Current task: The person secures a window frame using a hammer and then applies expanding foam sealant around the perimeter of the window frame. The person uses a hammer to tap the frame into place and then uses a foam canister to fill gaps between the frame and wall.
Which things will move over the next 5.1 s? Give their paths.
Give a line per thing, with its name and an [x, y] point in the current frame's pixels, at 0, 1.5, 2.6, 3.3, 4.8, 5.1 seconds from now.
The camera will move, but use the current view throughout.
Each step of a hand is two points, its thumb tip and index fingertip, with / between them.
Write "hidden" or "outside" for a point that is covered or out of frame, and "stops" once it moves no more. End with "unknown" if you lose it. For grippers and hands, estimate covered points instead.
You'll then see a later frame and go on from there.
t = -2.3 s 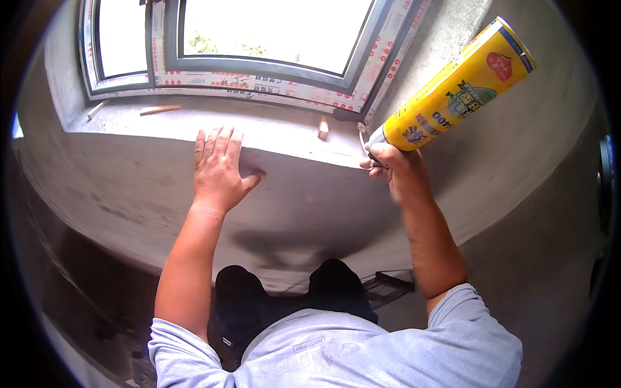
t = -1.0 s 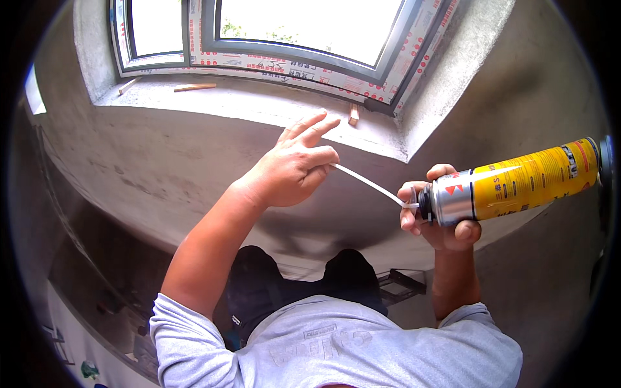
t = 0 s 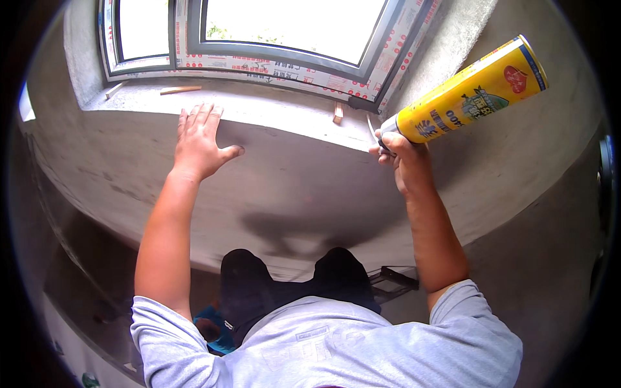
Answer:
yellow foam sealant can with straw nozzle: [462, 99] [435, 71] [367, 35] [325, 24] [278, 5] [255, 21]
left hand: [239, 146]/[216, 103] [234, 141]/[218, 105] [240, 140]/[222, 105] [242, 138]/[225, 105] [243, 140]/[225, 104] [243, 125]/[219, 91]
right hand: [390, 137]/[387, 126] [369, 119]/[359, 107] [310, 95]/[306, 95] [278, 83]/[274, 88] [228, 79]/[230, 78] [206, 110]/[215, 97]

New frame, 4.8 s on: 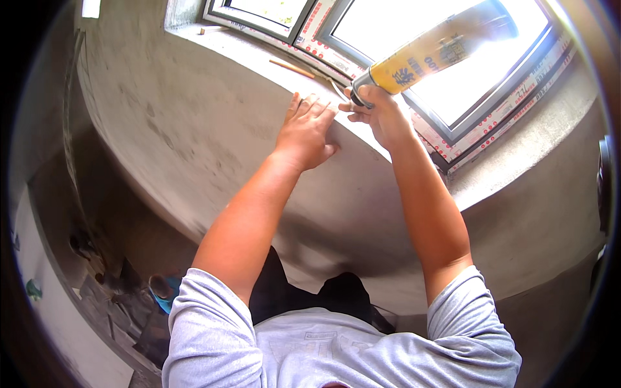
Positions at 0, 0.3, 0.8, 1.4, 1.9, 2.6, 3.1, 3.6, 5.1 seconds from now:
yellow foam sealant can with straw nozzle: [432, 52] [412, 55] [391, 49] outside outside outside outside outside outside
left hand: [335, 146]/[332, 104] [360, 138]/[348, 94] [372, 134]/[376, 108] [317, 52]/[310, 37] [192, 17]/[189, 16] [196, 9]/[195, 13] [188, 12]/[186, 16] [187, 15]/[183, 16] [196, 11]/[193, 15]
right hand: [361, 88]/[354, 85] [347, 110]/[348, 100] [353, 119]/[362, 95] [359, 167]/[364, 132] [363, 172]/[366, 141] stops

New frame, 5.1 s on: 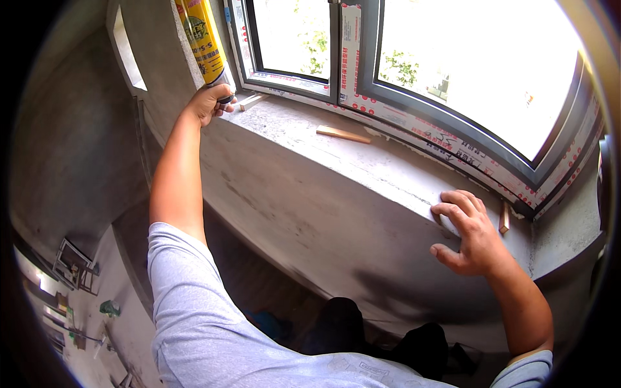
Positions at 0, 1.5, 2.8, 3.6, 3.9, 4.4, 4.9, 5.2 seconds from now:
yellow foam sealant can with straw nozzle: [203, 41] [219, 40] [234, 35] [249, 33] [259, 31] [269, 25] [251, 12] [363, 13]
left hand: [229, 89]/[230, 90] [253, 95]/[248, 92] [270, 99]/[268, 100] [289, 105]/[289, 108] [303, 107]/[303, 110] [316, 109]/[317, 116] [337, 126]/[329, 120] [457, 209]/[421, 176]
right hand: [438, 249]/[439, 212] [439, 247]/[438, 212] [436, 244]/[436, 210] [431, 243]/[433, 210] [431, 241]/[433, 209] [430, 240]/[432, 209] [424, 234]/[429, 208] [436, 269]/[462, 209]

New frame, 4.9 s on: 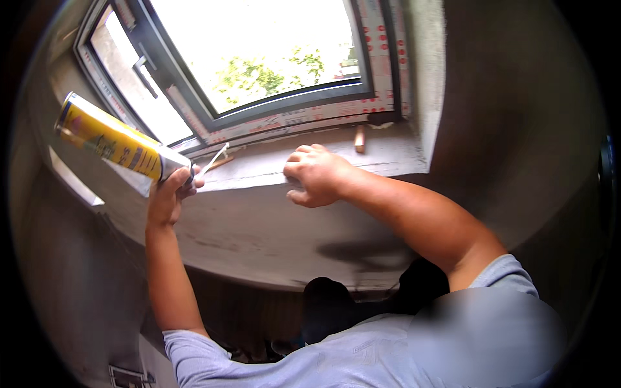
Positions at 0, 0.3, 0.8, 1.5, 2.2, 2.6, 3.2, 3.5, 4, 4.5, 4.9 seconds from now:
yellow foam sealant can with straw nozzle: [120, 144] [133, 139] [220, 127] [458, 48] [426, 6] [404, 7] outside outside outside outside outside
left hand: [184, 168]/[189, 164] [228, 173]/[227, 165] [358, 171]/[340, 146] [376, 145]/[347, 95] [270, 172]/[268, 167] stops
right hand: [294, 194]/[292, 174] [281, 213]/[280, 162] [324, 192]/[340, 128] [409, 166]/[412, 140] [400, 113]/[408, 105] [398, 97]/[409, 98] [401, 84]/[413, 82] [405, 68]/[414, 67] [404, 53]/[415, 54] [404, 27]/[414, 28] outside/[413, 2]

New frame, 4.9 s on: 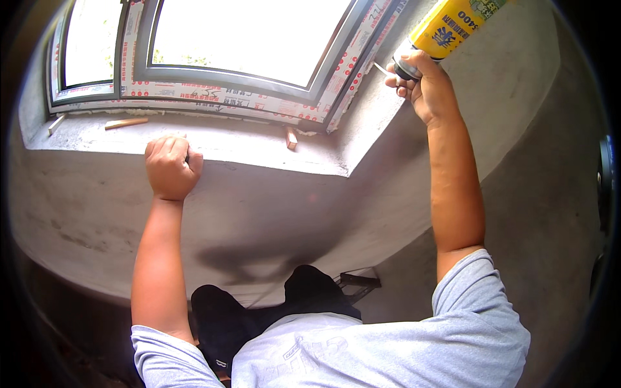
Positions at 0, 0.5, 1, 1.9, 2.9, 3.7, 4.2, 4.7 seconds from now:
yellow foam sealant can with straw nozzle: [451, 21] [444, 8] outside outside outside hidden hidden hidden
right hand: [406, 53]/[401, 57] [416, 24]/[413, 31] [430, 1]/[424, 9] outside outside unknown

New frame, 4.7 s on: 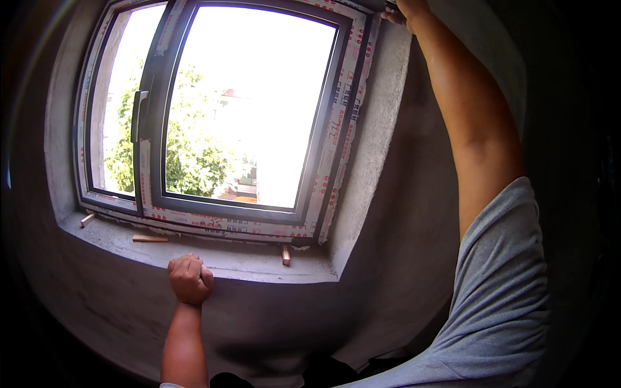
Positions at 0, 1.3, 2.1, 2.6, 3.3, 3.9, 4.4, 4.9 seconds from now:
yellow foam sealant can with straw nozzle: hidden [320, 172] [370, 209] [421, 241] [95, 267] [80, 313] [75, 299] hidden
left hand: [203, 268]/[200, 264] [199, 264]/[198, 260] [203, 266]/[200, 259] [203, 270]/[200, 260] [186, 298]/[168, 273] [168, 289]/[139, 256] [132, 280]/[103, 241] [73, 262]/[54, 233]
right hand: outside [288, 264]/[283, 241] [334, 278]/[321, 260] [350, 298]/[339, 265] [176, 323]/[181, 269] [204, 280]/[199, 267] [211, 288]/[202, 266] [218, 295]/[204, 268]

